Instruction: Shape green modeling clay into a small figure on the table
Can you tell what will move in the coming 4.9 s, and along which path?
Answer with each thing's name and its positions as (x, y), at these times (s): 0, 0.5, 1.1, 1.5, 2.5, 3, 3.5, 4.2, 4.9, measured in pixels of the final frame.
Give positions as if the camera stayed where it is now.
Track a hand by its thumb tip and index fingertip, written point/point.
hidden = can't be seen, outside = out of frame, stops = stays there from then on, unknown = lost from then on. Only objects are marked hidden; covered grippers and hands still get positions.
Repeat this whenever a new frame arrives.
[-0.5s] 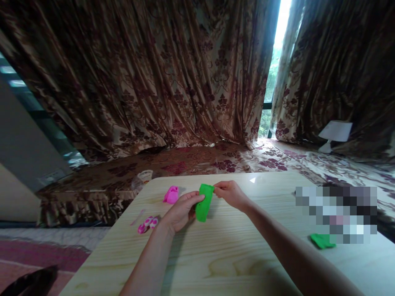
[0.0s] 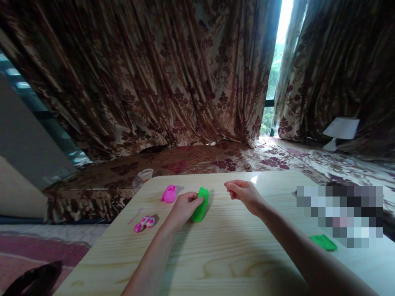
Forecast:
flattened green clay sheet: (201, 205) (213, 189) (222, 192) (226, 194) (228, 192) (230, 194) (229, 192) (228, 192) (226, 191)
left hand: (205, 199)/(204, 201) (215, 182)/(212, 184) (220, 193)/(220, 187) (224, 193)/(225, 191) (229, 194)/(233, 193) (223, 190)/(229, 191) (221, 189)/(228, 189) (226, 191)/(228, 193) (218, 187)/(223, 183)
right hand: (228, 184)/(226, 188) (237, 189)/(232, 186) (234, 190)/(231, 189) (231, 194)/(230, 191) (234, 195)/(231, 195) (239, 184)/(235, 192) (231, 190)/(228, 200) (228, 196)/(230, 203) (228, 198)/(229, 204)

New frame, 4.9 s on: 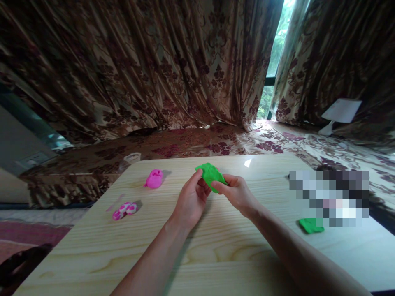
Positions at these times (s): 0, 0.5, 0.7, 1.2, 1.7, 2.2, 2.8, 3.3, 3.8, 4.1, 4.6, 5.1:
flattened green clay sheet: (212, 177) (210, 177) (211, 176) (213, 176) (213, 177) (215, 178) (213, 183) (207, 186) (201, 182) (198, 179) (202, 179) (211, 178)
left hand: (203, 172)/(209, 168) (205, 173)/(209, 169) (206, 174)/(209, 168) (208, 175)/(211, 170) (208, 176)/(212, 169) (212, 177)/(216, 172) (210, 176)/(215, 172) (205, 174)/(207, 170) (196, 171)/(199, 165) (194, 170)/(196, 162) (196, 170)/(197, 160) (203, 176)/(201, 173)
right hand: (214, 184)/(215, 190) (215, 180)/(213, 189) (212, 185)/(213, 190) (212, 186)/(211, 189) (213, 183)/(212, 190) (217, 179)/(215, 186) (220, 176)/(215, 186) (216, 178)/(209, 191) (211, 182)/(207, 194) (209, 186)/(205, 196) (205, 198)/(206, 200) (222, 177)/(217, 177)

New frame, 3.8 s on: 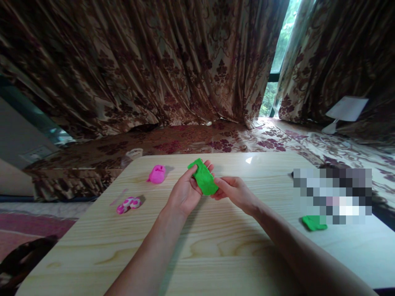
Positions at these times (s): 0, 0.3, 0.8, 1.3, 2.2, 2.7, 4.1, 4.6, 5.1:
flattened green clay sheet: (204, 178) (202, 175) (206, 175) (214, 174) (215, 185) (219, 185) (220, 191) (217, 183) (218, 187)
left hand: (199, 167)/(202, 161) (198, 165)/(200, 158) (200, 165)/(201, 156) (206, 171)/(204, 169) (218, 179)/(218, 175) (220, 178)/(223, 175) (220, 179)/(223, 180) (215, 174)/(218, 170) (214, 174)/(217, 174)
right hand: (215, 178)/(211, 190) (213, 182)/(208, 192) (209, 193)/(210, 196) (226, 173)/(221, 173) (222, 174)/(220, 180) (230, 167)/(217, 170) (231, 170)/(213, 171) (221, 178)/(219, 169) (222, 177)/(221, 173)

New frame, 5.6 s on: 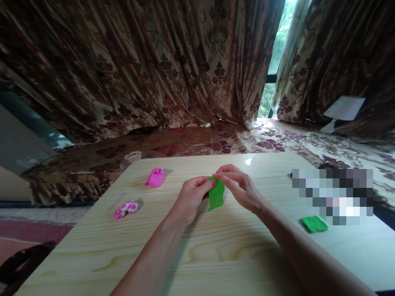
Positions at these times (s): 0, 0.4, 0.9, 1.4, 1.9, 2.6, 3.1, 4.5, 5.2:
left hand: (218, 182)/(220, 180) (221, 186)/(223, 182) (224, 189)/(226, 185) (217, 181)/(220, 183) (218, 182)/(218, 178) (217, 181)/(218, 179) (207, 176)/(210, 178) (213, 177)/(215, 177) (215, 180)/(218, 177)
right hand: (223, 179)/(213, 178) (226, 174)/(212, 182) (224, 175)/(211, 186) (221, 179)/(219, 182) (223, 175)/(220, 177) (221, 180)/(218, 181) (218, 176)/(216, 176) (223, 177)/(216, 171) (221, 181)/(212, 173)

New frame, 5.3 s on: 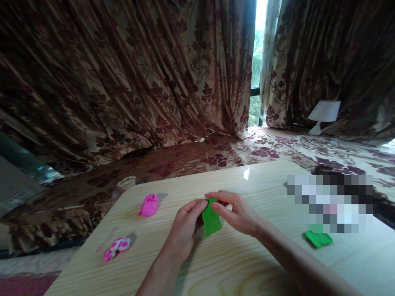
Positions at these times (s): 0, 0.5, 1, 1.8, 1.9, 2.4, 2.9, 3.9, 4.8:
flattened green clay sheet: (211, 218) (214, 211) (214, 213) (216, 205) (217, 206) (215, 205) (213, 206) (215, 211) (216, 222)
left hand: (208, 204)/(213, 199) (203, 200)/(208, 198) (207, 201)/(210, 200) (207, 202)/(212, 199) (211, 205)/(211, 198) (208, 203)/(208, 198) (204, 201)/(203, 199) (216, 214)/(220, 209) (216, 212)/(220, 208)
right hand: (215, 205)/(206, 197) (215, 202)/(213, 205) (215, 200)/(215, 212) (218, 194)/(216, 200) (219, 193)/(216, 199) (215, 203)/(213, 193) (214, 205)/(213, 193) (217, 202)/(213, 203) (217, 205)/(211, 202)

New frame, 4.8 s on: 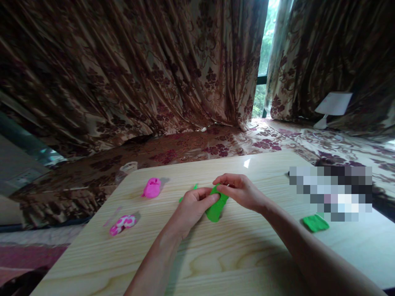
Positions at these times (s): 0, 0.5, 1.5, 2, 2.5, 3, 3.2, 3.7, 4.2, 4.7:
flattened green clay sheet: (217, 204) (216, 208) (215, 199) (214, 200) (209, 194) (200, 180) (202, 179) (200, 186) (193, 185) (197, 184)
left hand: (218, 195)/(222, 192) (218, 196)/(223, 200) (218, 192)/(220, 196) (213, 187)/(217, 186) (201, 182)/(203, 178) (188, 174)/(194, 167) (201, 180)/(204, 171) (207, 185)/(206, 181) (203, 183)/(200, 181) (207, 183)/(206, 181)
right hand: (219, 188)/(213, 186) (220, 191)/(211, 191) (223, 177)/(217, 184) (218, 183)/(217, 187) (216, 186)/(215, 198) (213, 188)/(212, 185) (214, 186)/(214, 184) (213, 186)/(212, 183) (213, 191)/(203, 182) (214, 188)/(211, 188)

